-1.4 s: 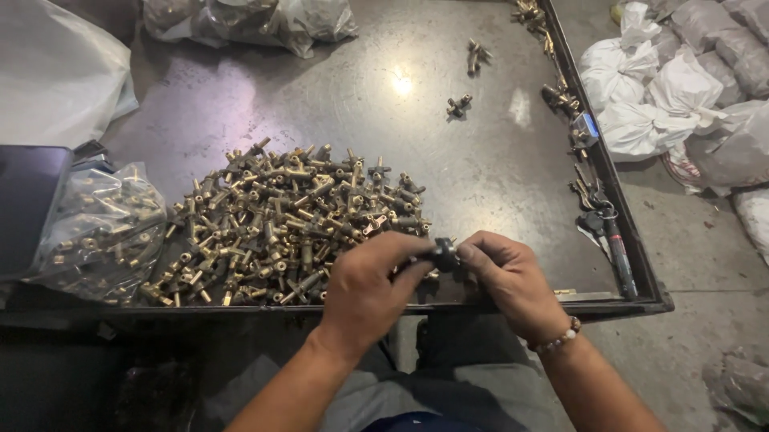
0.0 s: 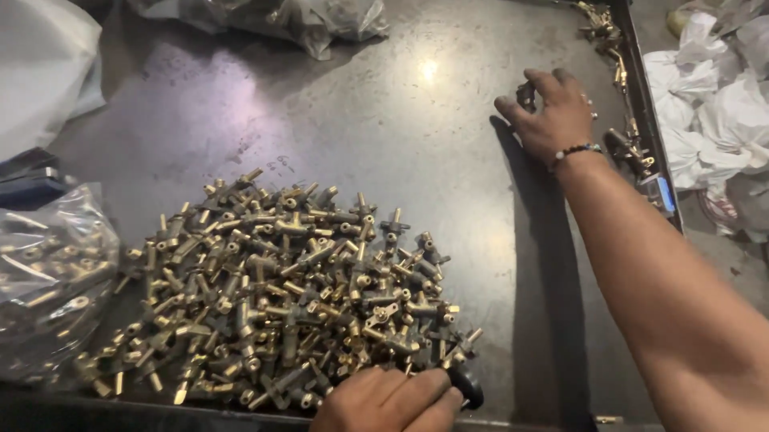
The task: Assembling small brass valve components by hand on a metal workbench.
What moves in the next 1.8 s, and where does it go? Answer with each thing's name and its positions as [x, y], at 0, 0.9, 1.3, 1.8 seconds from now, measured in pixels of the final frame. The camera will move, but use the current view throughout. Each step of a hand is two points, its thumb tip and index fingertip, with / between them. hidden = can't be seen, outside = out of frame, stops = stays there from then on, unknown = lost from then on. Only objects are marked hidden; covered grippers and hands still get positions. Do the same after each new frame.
black round knob tool: [464, 386] [481, 416] outside outside
small brass valve: hidden [555, 319] [563, 361] outside
small brass valve: [526, 95] [565, 299] [582, 323] [582, 323]
left hand: [443, 413]/[446, 394] outside/[467, 421] outside/[478, 431] outside
right hand: [500, 105]/[530, 73] [550, 333]/[569, 311] [566, 378]/[571, 355] outside/[545, 430]

